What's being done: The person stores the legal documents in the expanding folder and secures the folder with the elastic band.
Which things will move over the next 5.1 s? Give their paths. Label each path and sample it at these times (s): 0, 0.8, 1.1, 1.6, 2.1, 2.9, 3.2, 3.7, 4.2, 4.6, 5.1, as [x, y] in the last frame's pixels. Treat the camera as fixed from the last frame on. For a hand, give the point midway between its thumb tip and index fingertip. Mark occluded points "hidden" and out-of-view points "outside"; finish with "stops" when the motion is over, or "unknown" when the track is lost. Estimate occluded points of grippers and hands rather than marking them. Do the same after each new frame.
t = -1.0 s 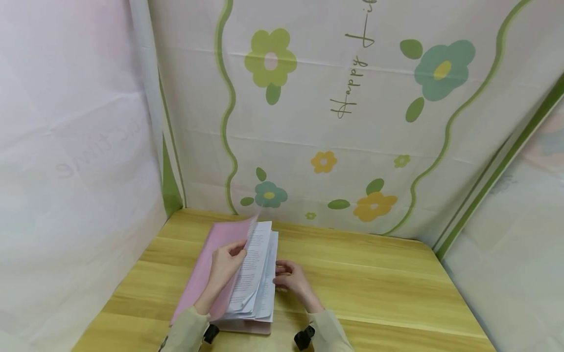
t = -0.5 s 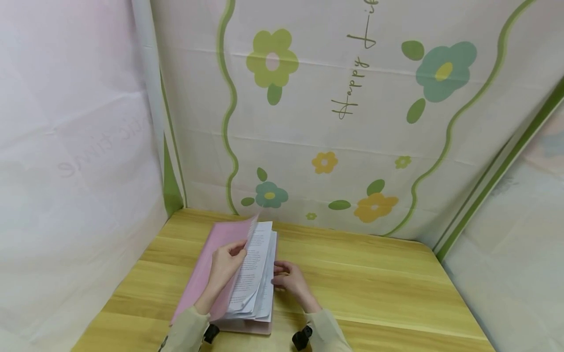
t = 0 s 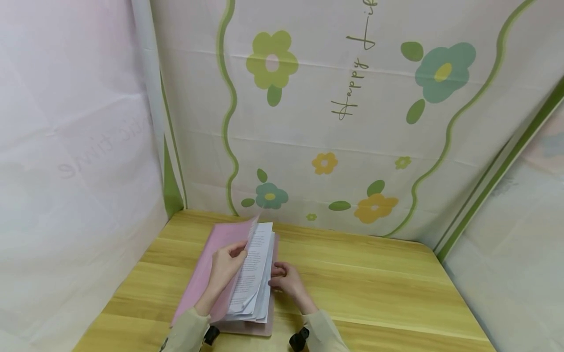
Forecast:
pink expanding folder: [221, 275] [222, 275] [227, 274] [232, 275] [234, 274] [237, 274] [239, 274] [252, 274] [263, 279] stops
stack of white printed documents: [254, 277] [254, 278] [262, 294] [262, 294] hidden hidden hidden hidden hidden hidden hidden
left hand: [244, 249] [247, 251] [255, 256] [267, 270] [269, 289] [253, 278] [248, 279] [262, 280] [273, 284] [258, 281] [256, 281]
right hand: [271, 276] [273, 276] [284, 275] [286, 279] [286, 280] [285, 280] [285, 287] [285, 281] [290, 288] [291, 286] [285, 281]

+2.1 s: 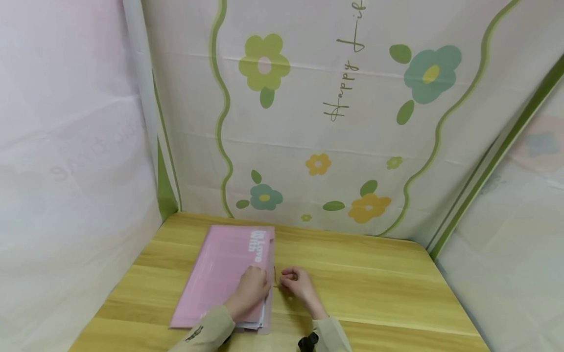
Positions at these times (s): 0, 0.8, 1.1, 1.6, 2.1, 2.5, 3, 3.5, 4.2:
pink expanding folder: [228, 275] [232, 274] [234, 274] [247, 275] [258, 280] [256, 279] [254, 279] [264, 279] [264, 278]
left hand: [264, 289] [248, 279] [243, 279] [257, 280] [268, 284] [253, 282] [250, 281] [259, 282] [259, 282]

